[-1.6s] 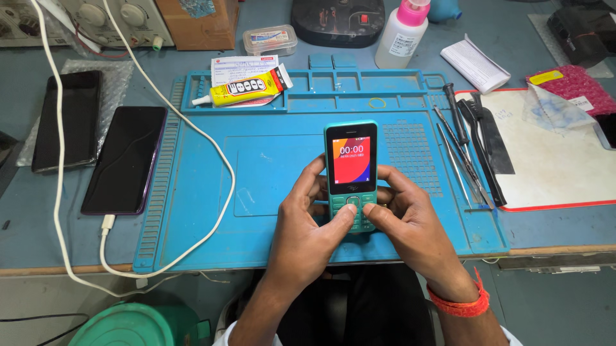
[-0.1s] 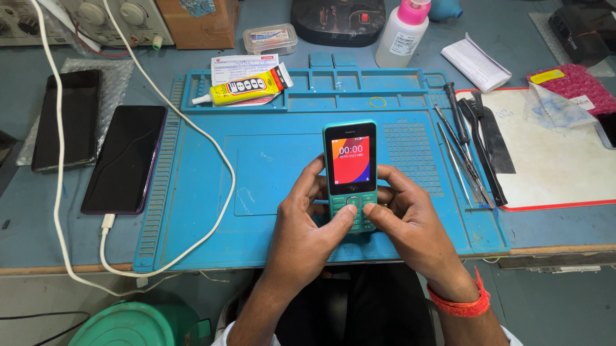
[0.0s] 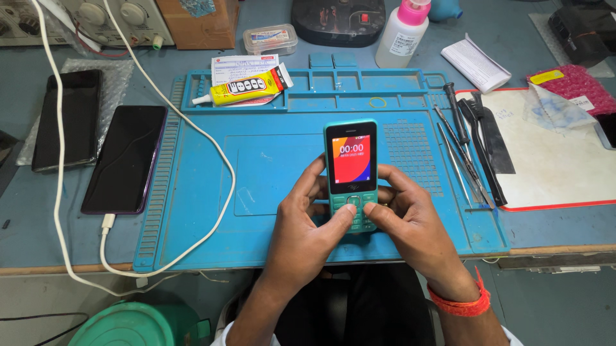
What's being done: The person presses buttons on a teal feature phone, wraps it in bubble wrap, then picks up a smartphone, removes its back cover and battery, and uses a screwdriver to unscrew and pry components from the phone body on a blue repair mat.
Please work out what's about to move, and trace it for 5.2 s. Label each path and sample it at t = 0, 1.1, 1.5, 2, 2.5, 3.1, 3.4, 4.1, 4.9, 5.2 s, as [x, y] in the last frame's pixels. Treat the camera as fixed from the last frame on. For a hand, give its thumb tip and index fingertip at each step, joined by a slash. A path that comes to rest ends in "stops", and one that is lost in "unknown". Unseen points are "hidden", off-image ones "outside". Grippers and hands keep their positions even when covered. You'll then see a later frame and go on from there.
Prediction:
teal feature phone: [351, 177] [360, 162] [366, 161] [369, 167] [361, 168] [351, 141] [342, 192] [357, 187] [355, 188] [349, 203]
left hand: [353, 206]/[334, 151] [344, 199]/[334, 142] [353, 196]/[340, 140] [355, 201]/[339, 148] [349, 197]/[337, 144] [340, 168]/[347, 137] [317, 201]/[336, 173] [361, 208]/[341, 154] [350, 193]/[334, 151] [342, 209]/[309, 141]
right hand: [366, 205]/[359, 168] [376, 185]/[368, 151] [382, 186]/[373, 152] [384, 192]/[377, 156] [373, 194]/[367, 158] [351, 188]/[352, 142] [358, 230]/[371, 173] [373, 215]/[358, 172] [381, 213]/[369, 177] [473, 89]/[505, 42]

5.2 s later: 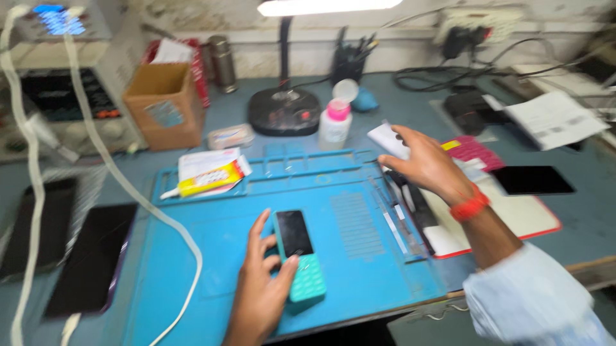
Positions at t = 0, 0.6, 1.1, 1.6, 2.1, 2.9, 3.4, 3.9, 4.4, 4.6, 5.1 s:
teal feature phone: [299, 255] [296, 256] [298, 279] [296, 251] [282, 243] [298, 221] [287, 232] [278, 237] [289, 241] [295, 239] [290, 249]
folded white printed paper: [388, 139] [390, 135] [283, 225] [238, 225] [230, 217] [289, 216] [288, 231] [277, 234] [289, 238] [296, 238] [290, 247]
pink bubble wrap pouch: [474, 153] [474, 153] [474, 153] [474, 153] [474, 153] [474, 153] [474, 153] [474, 153] [474, 153] [474, 153] [454, 151]
left hand: [295, 262]/[265, 210] [293, 271]/[268, 220] [280, 236]/[255, 205] [244, 229]/[212, 208] [234, 229]/[200, 208] [289, 249]/[269, 207] [284, 240]/[285, 227] [274, 236]/[273, 224] [279, 237]/[285, 218] [289, 242]/[288, 216] [301, 258]/[289, 228]
right hand: [382, 159]/[397, 126] [388, 139]/[397, 123] [311, 231]/[295, 236] [289, 259]/[304, 211] [285, 277]/[295, 235] [300, 234]/[302, 222] [304, 228]/[302, 208] [294, 248]/[295, 223] [305, 236]/[298, 233] [306, 234]/[306, 234] [432, 156]/[452, 133]

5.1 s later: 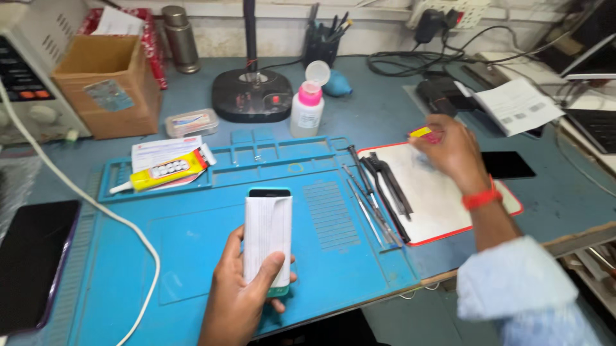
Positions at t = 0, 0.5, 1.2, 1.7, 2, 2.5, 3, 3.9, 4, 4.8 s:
teal feature phone: [268, 242] [270, 239] [201, 229] [336, 198] [348, 205] [333, 239] [317, 229] [305, 215] [310, 214] [282, 214]
folded white printed paper: [268, 240] [268, 238] [202, 231] [335, 199] [347, 205] [333, 241] [318, 232] [305, 216] [311, 216] [282, 214]
pink bubble wrap pouch: [429, 136] [438, 132] [287, 252] [287, 252] [290, 256] [270, 214] [267, 229] [262, 223] [262, 227] [280, 217]
left hand: [280, 252]/[266, 220] [280, 248]/[269, 218] [220, 242]/[223, 222] [281, 231]/[248, 186] [298, 247]/[275, 222] [271, 210]/[246, 183] [272, 214]/[275, 203] [282, 246]/[274, 203] [276, 245]/[272, 206] [287, 225]/[277, 195]
right hand: [410, 141]/[429, 118] [429, 132]/[438, 120] [307, 259]/[300, 215] [341, 199]/[331, 186] [355, 201]/[343, 189] [342, 234]/[328, 218] [326, 234]/[314, 217] [313, 217]/[306, 207] [318, 216]/[310, 208] [283, 213]/[287, 195]

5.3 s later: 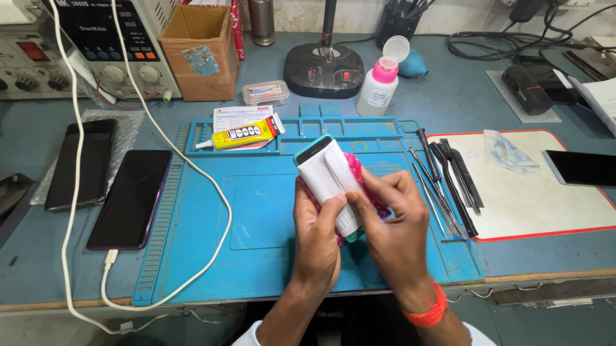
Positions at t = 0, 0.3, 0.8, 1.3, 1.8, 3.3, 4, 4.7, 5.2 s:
teal feature phone: [330, 188] [315, 187] [331, 188] [343, 218] [351, 219] [352, 227] [357, 223] [367, 241] [358, 221]
folded white printed paper: [331, 188] [315, 186] [331, 187] [343, 221] [349, 223] [352, 227] [354, 225] [359, 244] [355, 223]
pink bubble wrap pouch: [356, 181] [333, 179] [356, 174] [348, 195] [350, 196] [346, 202] [346, 189] [364, 197] [349, 189]
yellow rubber band: [359, 145] [359, 145] [359, 145] [359, 145] [359, 145] hidden hidden hidden [410, 167]
left hand: [338, 195]/[327, 165] [322, 195]/[306, 161] [342, 200]/[319, 169] [334, 210]/[336, 175] [349, 218]/[336, 197] [347, 219]/[355, 195] [337, 212]/[344, 176] [336, 223]/[352, 208] [342, 209]/[339, 194]
right hand: [350, 196]/[359, 168] [333, 208]/[339, 166] [363, 191]/[354, 172] [364, 208]/[351, 192] [359, 210]/[359, 177] [364, 143]/[373, 144] [361, 190]/[354, 180] [398, 185]/[371, 189] [471, 198]/[396, 152]

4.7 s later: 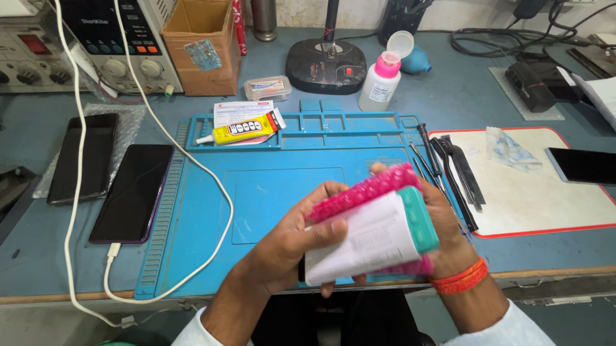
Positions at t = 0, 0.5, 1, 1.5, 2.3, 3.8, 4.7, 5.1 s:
teal feature phone: [369, 236] [359, 217] [347, 207] [348, 224] [327, 226] [336, 233] [357, 219] [355, 219]
folded white printed paper: [361, 239] [356, 219] [345, 207] [348, 225] [329, 229] [336, 234] [359, 219] [353, 224]
pink bubble wrap pouch: [366, 192] [351, 185] [332, 180] [329, 201] [307, 205] [361, 201] [349, 200] [362, 192]
yellow rubber band: hidden [413, 163] [352, 201] [354, 214] [361, 224] [362, 196] [361, 210] [376, 215]
left hand: [338, 219]/[353, 203] [344, 204]/[341, 190] [331, 199]/[322, 185] [309, 201]/[353, 206] [327, 224]/[348, 223] [338, 236]/[346, 177] [360, 233]/[353, 210] [330, 210]/[344, 194]
right hand: [400, 181]/[372, 186] [474, 194]/[398, 149] [369, 231]/[358, 207] [363, 231]/[361, 223] [453, 202]/[440, 239] [389, 251]/[367, 216] [404, 197]/[409, 170] [391, 197]/[388, 169]

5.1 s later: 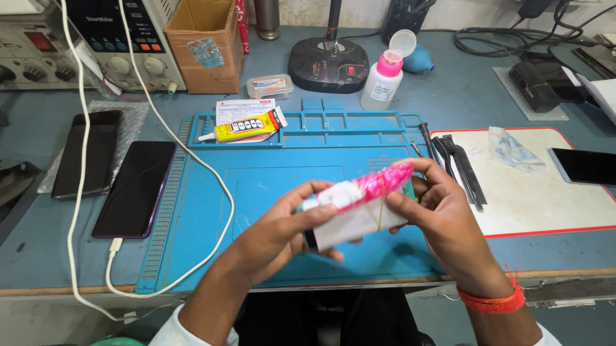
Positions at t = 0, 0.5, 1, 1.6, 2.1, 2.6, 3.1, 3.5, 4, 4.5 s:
teal feature phone: [356, 217] [343, 188] [347, 195] [348, 197] [350, 196] [366, 185] [384, 185] [405, 174] [507, 117] [511, 114]
folded white printed paper: [354, 222] [342, 188] [345, 194] [346, 197] [349, 195] [366, 186] [388, 162] [408, 164] [507, 117] [512, 115]
pink bubble wrap pouch: [364, 190] [370, 191] [366, 189] [368, 191] [369, 191] [367, 194] [383, 202] [403, 193] [502, 119] [499, 115]
yellow rubber band: [377, 213] [353, 207] [350, 213] [350, 217] [352, 211] [370, 213] hidden hidden hidden hidden
left hand: [331, 207]/[345, 192] [317, 180]/[323, 159] [326, 185]/[328, 161] [329, 189]/[320, 148] [327, 189]/[316, 150] [358, 211]/[349, 171] [358, 218]/[352, 184] [360, 254]/[360, 213] [368, 267]/[376, 236] [371, 265]/[378, 241]
right hand: [392, 195]/[389, 168] [371, 215]/[366, 181] [374, 214]/[362, 183] [371, 218]/[361, 188] [381, 210]/[367, 187] [365, 220]/[370, 172] [408, 196]/[363, 202] [418, 192]/[387, 183] [497, 131]/[530, 100] [497, 127]/[516, 103]

